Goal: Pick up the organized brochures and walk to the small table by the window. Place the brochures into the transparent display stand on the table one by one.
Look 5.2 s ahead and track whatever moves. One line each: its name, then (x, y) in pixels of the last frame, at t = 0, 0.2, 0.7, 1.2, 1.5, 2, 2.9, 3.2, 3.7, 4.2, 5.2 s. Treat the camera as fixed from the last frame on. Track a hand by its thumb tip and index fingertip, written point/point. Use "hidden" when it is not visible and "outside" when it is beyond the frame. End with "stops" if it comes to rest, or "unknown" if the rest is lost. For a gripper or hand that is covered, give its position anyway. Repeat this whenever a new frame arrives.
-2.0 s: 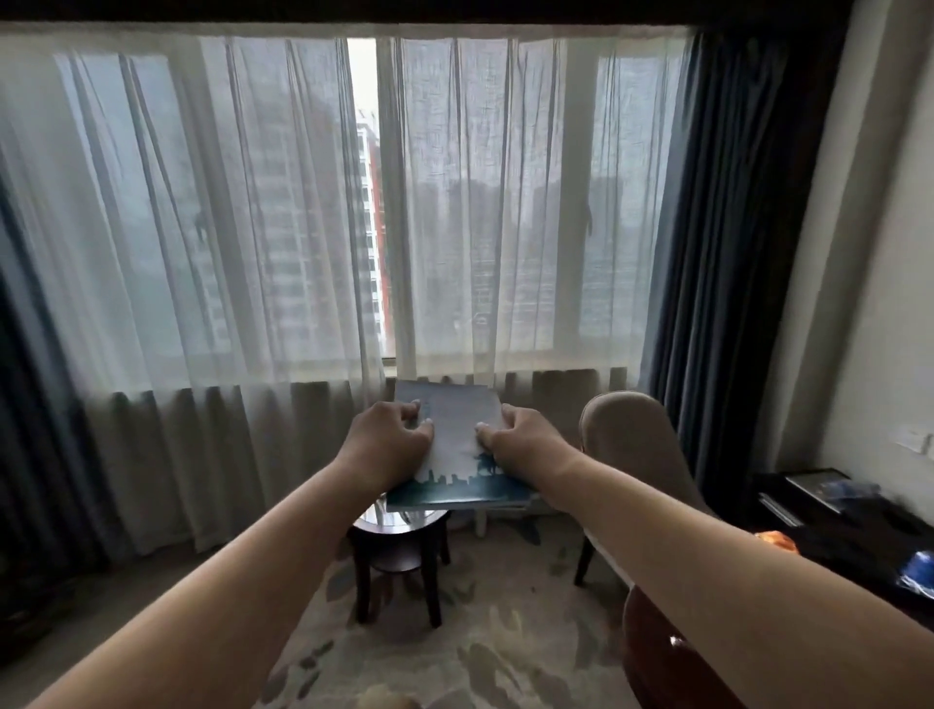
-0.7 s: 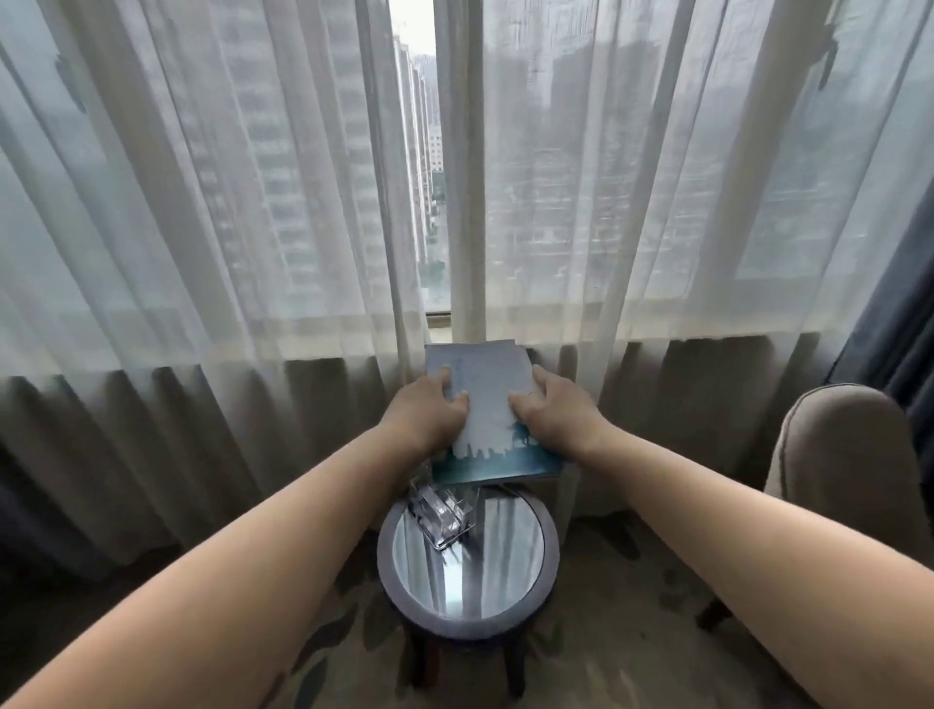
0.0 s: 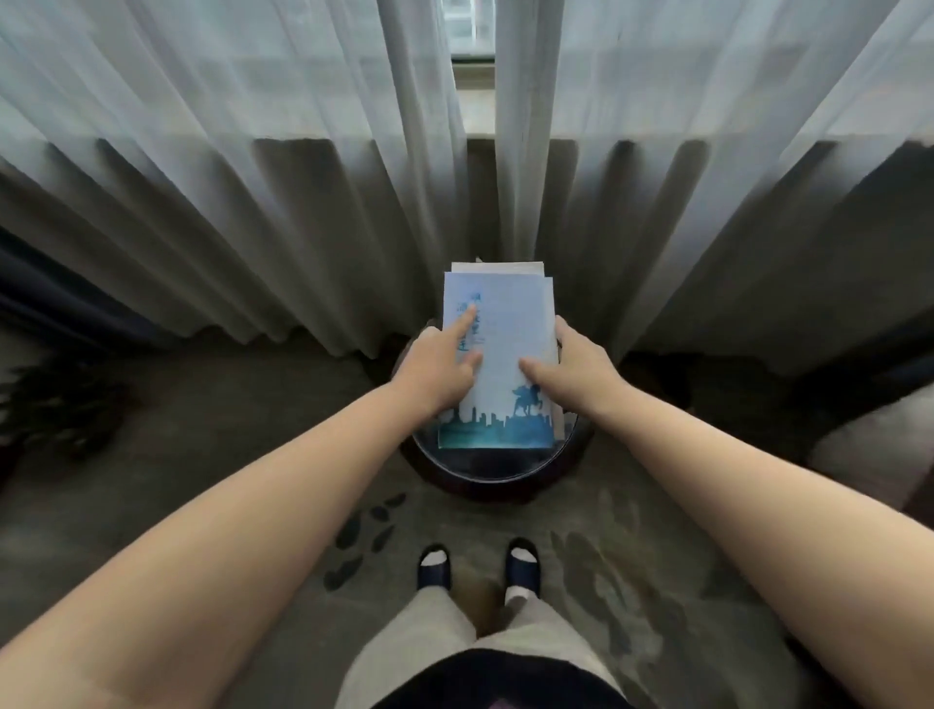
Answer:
pale blue booklets with teal skyline cover: (498, 360) (491, 385) (481, 458) (489, 465) (494, 467) (489, 468) (489, 468) (489, 468) (489, 468) (493, 467) (497, 455)
stack of thin leaflets with blossom cover: (498, 269) (492, 300) (485, 391) (493, 404) (495, 405) (493, 460) stops
clear display stand with green illustrated brochure: (476, 340) (476, 340) (476, 340) (476, 340) (476, 340) (476, 340) (504, 314) (504, 312) (502, 306) (498, 314) (498, 314)
left hand: (477, 348)/(469, 301) (476, 389)/(468, 329) (463, 461)/(465, 408) (468, 470)/(473, 416) (470, 474)/(478, 428) (461, 403)/(478, 362) (508, 379)/(522, 338) (473, 361)/(474, 318) (469, 367)/(473, 323) (477, 458)/(471, 426) (476, 428)/(472, 411)
right hand: (521, 358)/(533, 328) (510, 395)/(534, 341) (494, 467)/(518, 425) (499, 477)/(525, 432) (504, 476)/(519, 430) (480, 380)/(500, 348) (537, 352)/(542, 316) (534, 365)/(536, 321) (536, 364)/(537, 310) (506, 467)/(523, 426) (516, 449)/(531, 411)

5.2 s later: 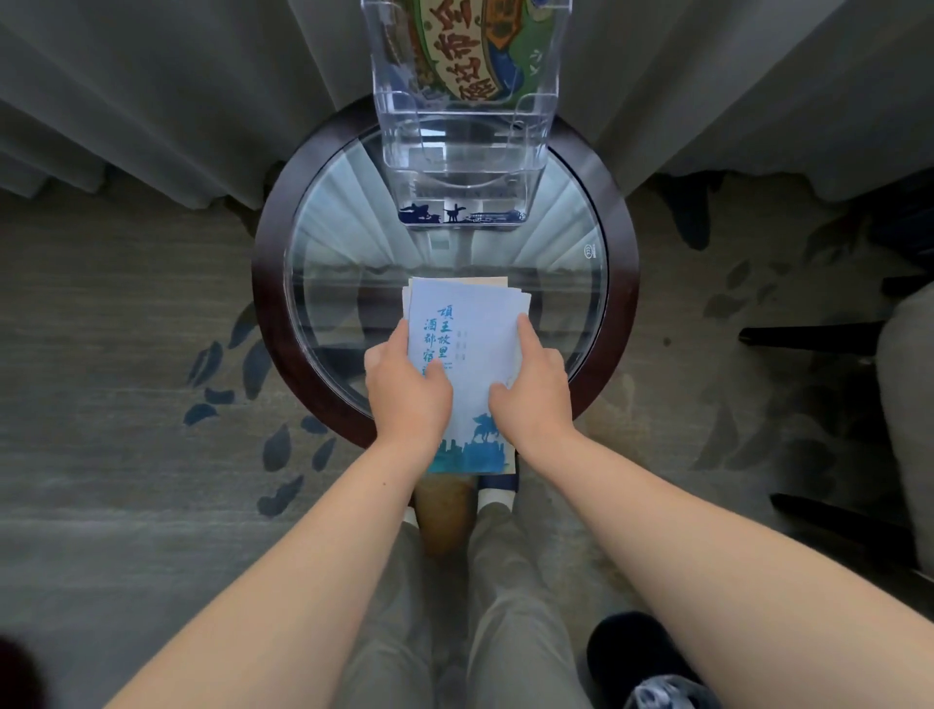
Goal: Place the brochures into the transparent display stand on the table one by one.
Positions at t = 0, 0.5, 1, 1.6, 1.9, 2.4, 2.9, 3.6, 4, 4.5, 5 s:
pale blue booklets with teal skyline cover: (467, 376) (473, 237) outside outside (467, 50) (461, 51) (458, 32) stops
stack of thin leaflets with blossom cover: (461, 388) (461, 388) (461, 388) (461, 388) (461, 388) (461, 388) (461, 388) (462, 386) (460, 329) (429, 313) (396, 120)
left hand: (429, 357)/(416, 322) (452, 219)/(392, 106) outside outside (394, 28)/outside outside (426, 290)/(411, 211) (429, 356)/(448, 327) (439, 303)/(452, 260) (417, 308)/(362, 239) (296, 92)/outside
right hand: (503, 383)/(528, 310) (512, 246)/(606, 103) outside outside (543, 7)/outside (491, 35)/outside (482, 274)/(497, 189) (484, 378)/(512, 308) (474, 304)/(561, 210) (476, 300)/(461, 249) (473, 106)/(439, 15)

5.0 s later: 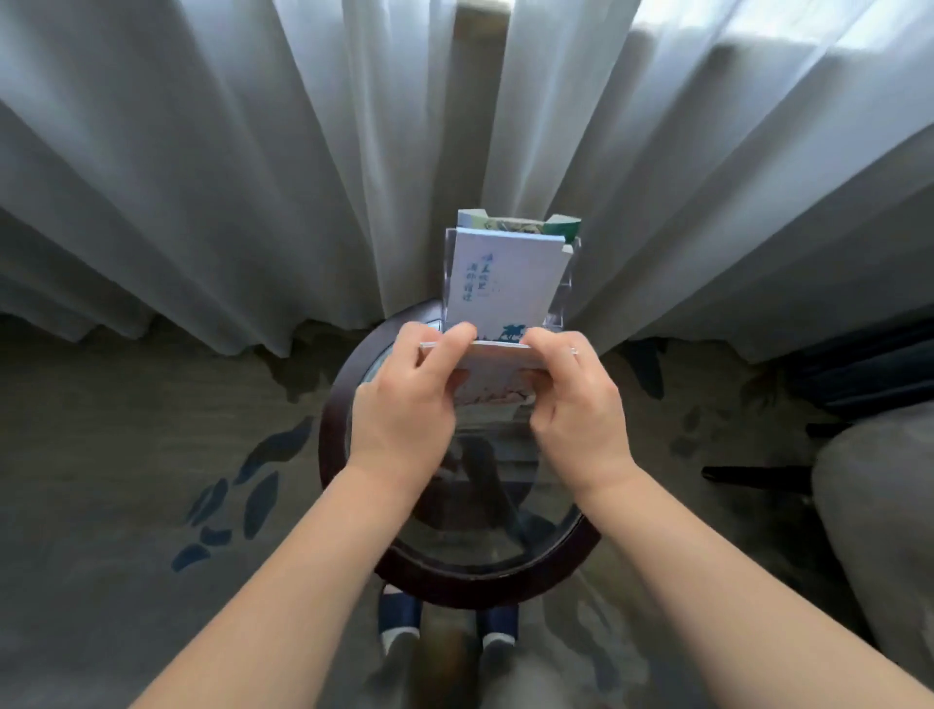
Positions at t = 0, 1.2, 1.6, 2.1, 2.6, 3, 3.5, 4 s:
stack of thin leaflets with blossom cover: (493, 373) (563, 291) (560, 302) (559, 279) (548, 303) stops
left hand: (449, 367)/(465, 323) (502, 270)/(507, 273) (507, 286)/(507, 291) (484, 262)/(505, 254) (479, 308)/(503, 290) (486, 334)/(498, 306) (503, 355)/(518, 266) (509, 328)/(522, 245)
right hand: (542, 373)/(527, 332) (568, 310)/(551, 265) (564, 318)/(546, 282) (554, 321)/(560, 272) (558, 333)/(546, 315) (552, 324)/(546, 274) (540, 353)/(537, 282) (527, 329)/(545, 258)

